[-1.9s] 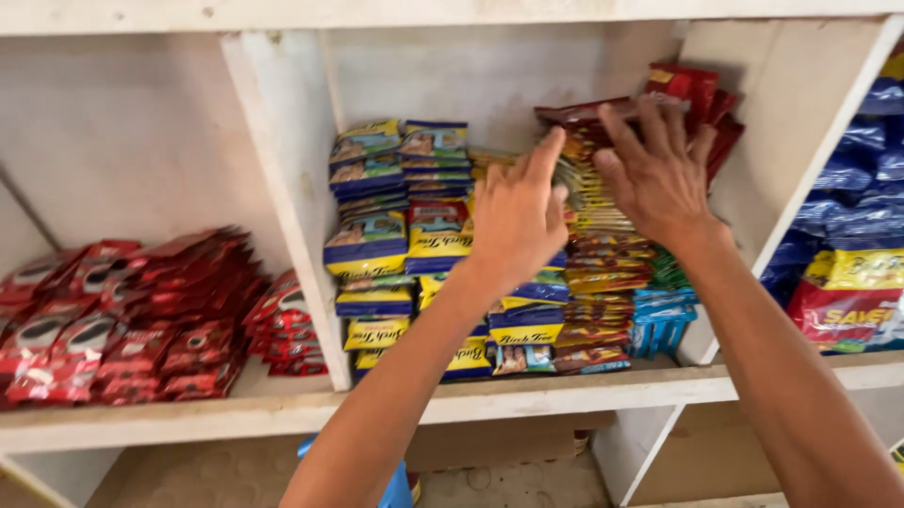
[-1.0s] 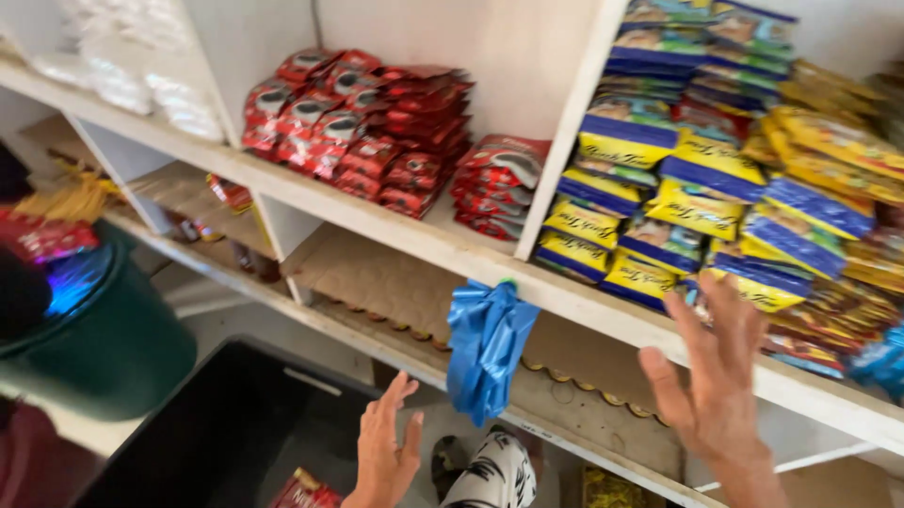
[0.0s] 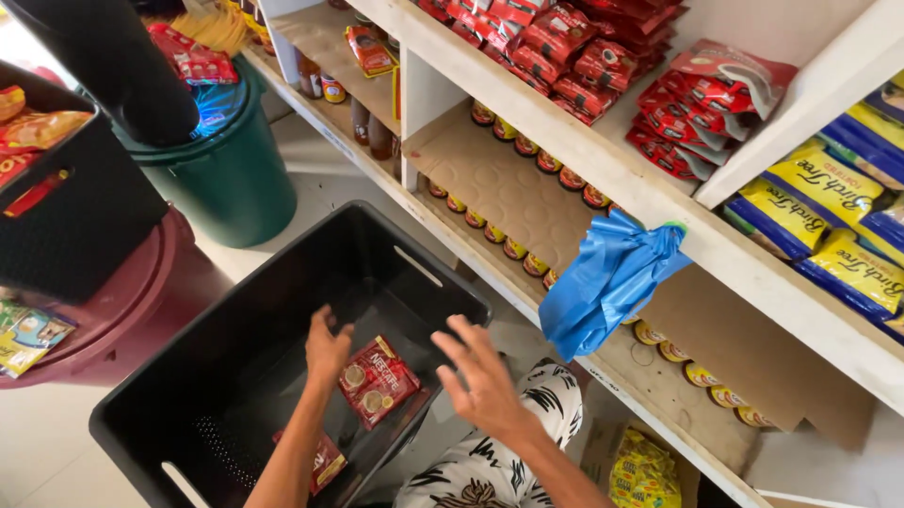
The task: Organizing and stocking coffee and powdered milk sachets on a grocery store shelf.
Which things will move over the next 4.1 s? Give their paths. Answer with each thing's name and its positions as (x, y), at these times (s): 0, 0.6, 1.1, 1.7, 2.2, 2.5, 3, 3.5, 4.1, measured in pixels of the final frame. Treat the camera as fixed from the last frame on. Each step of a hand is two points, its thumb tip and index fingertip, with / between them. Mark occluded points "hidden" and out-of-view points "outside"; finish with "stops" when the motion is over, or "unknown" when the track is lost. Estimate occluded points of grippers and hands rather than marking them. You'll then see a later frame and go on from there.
red Nescafe Original twin-pack sachets: (379, 381) (382, 388) (389, 392) (384, 398) (435, 312) (455, 310) (444, 311) (456, 307) (463, 309)
left hand: (350, 328)/(326, 308) (380, 401)/(364, 371) (386, 406)/(359, 372) (378, 388)/(375, 367) (421, 314)/(416, 292) (441, 312)/(439, 293) (417, 298)/(424, 289) (409, 288)/(416, 283) (392, 270)/(422, 275)
right hand: (444, 369)/(441, 335) (402, 411)/(398, 391) (411, 416)/(408, 395) (414, 415)/(409, 388) (466, 331)/(481, 289) (486, 320)/(482, 311) (474, 337)/(467, 309) (493, 331)/(487, 305) (508, 320)/(494, 313)

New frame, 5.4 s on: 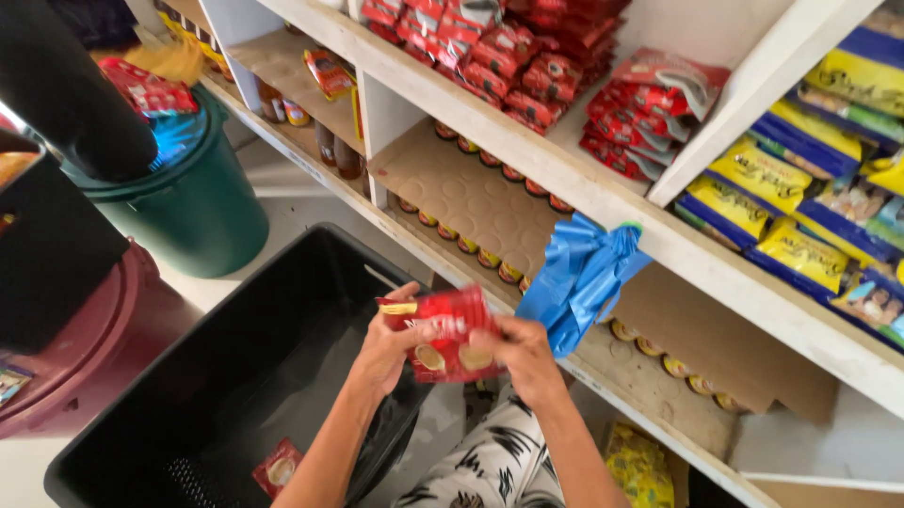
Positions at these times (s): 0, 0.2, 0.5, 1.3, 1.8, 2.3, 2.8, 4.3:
red Nescafe Original twin-pack sachets: (442, 336) (454, 326) (467, 316) (502, 306) (544, 297) (599, 280) (660, 267) outside
left hand: (432, 329)/(416, 286) (444, 326)/(437, 294) (452, 312)/(450, 295) (458, 277)/(466, 275) (486, 271)/(498, 267) (529, 263)/(539, 256) (596, 259)/(604, 244) outside
right hand: (474, 334)/(471, 328) (489, 323)/(481, 311) (496, 334)/(491, 321) (537, 334)/(534, 323) (575, 328)/(570, 319) (649, 323)/(633, 305) (708, 325)/(706, 310) outside

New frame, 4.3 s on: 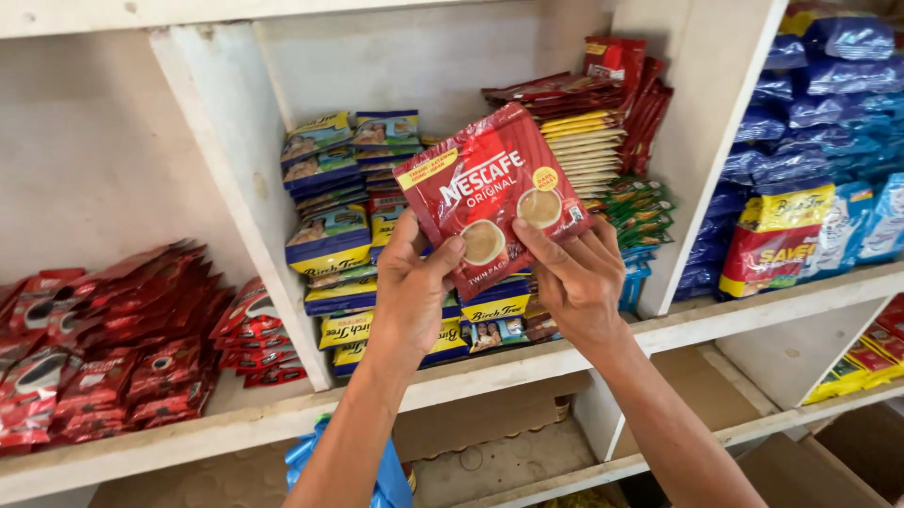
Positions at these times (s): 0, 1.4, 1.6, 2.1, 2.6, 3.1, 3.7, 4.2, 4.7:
red Nescafe Original twin-pack sachets: (492, 199) (548, 76) (546, 75) (554, 81) stops
left hand: (459, 240)/(447, 197) (524, 85)/(523, 80) (533, 91)/(519, 79) (524, 93)/(506, 83) (520, 82)/(500, 79) (516, 102)/(492, 94) (387, 404)/(377, 337) outside outside
right hand: (537, 251)/(520, 218) (583, 94)/(565, 70) (582, 95)/(564, 76) (533, 136)/(553, 85) (529, 139)/(554, 88) (567, 109)/(600, 64) (558, 232)/(569, 191) (432, 471)/(422, 429) outside

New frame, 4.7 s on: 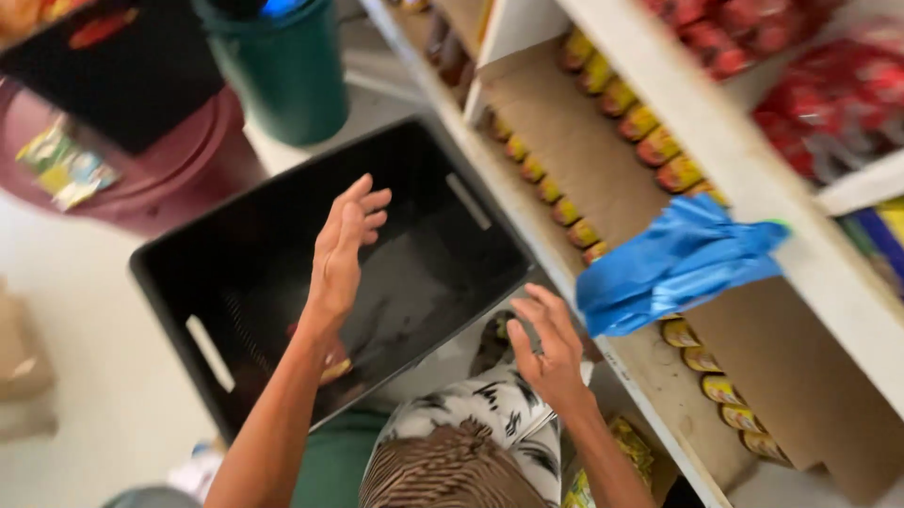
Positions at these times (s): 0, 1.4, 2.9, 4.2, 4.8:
red Nescafe Original single sachet: (331, 360) (322, 364) (590, 296) (890, 353) outside
left hand: (349, 208)/(367, 182) (320, 327)/(317, 312) (540, 265)/(548, 261) (805, 300)/(843, 247) outside
right hand: (513, 327)/(516, 306) (405, 342)/(407, 326) (675, 327)/(677, 319) outside outside

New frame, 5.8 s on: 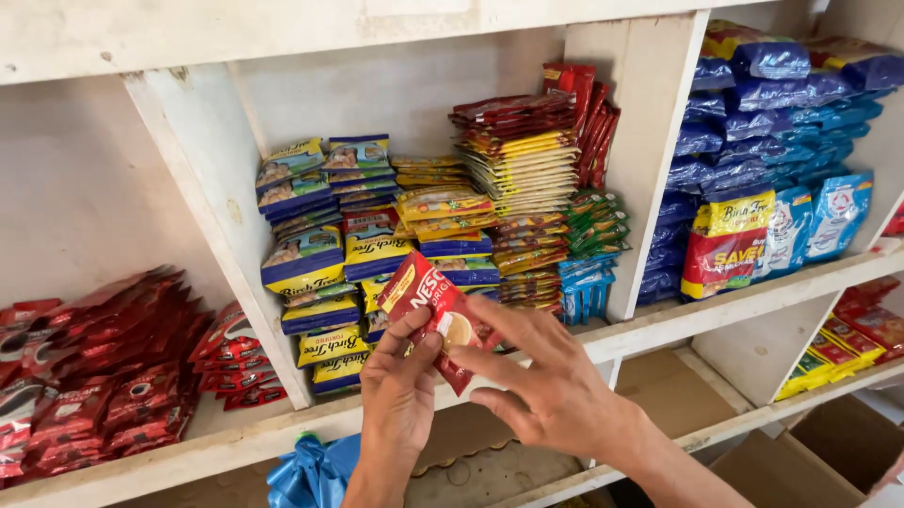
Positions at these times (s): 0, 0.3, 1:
red Nescafe Original single sachet: (439, 320) (449, 267) (514, 67)
left hand: (432, 340)/(425, 314) (433, 284)/(434, 257) (448, 185)/(429, 142)
right hand: (482, 385)/(462, 344) (504, 307)/(483, 284) (551, 81)/(550, 64)

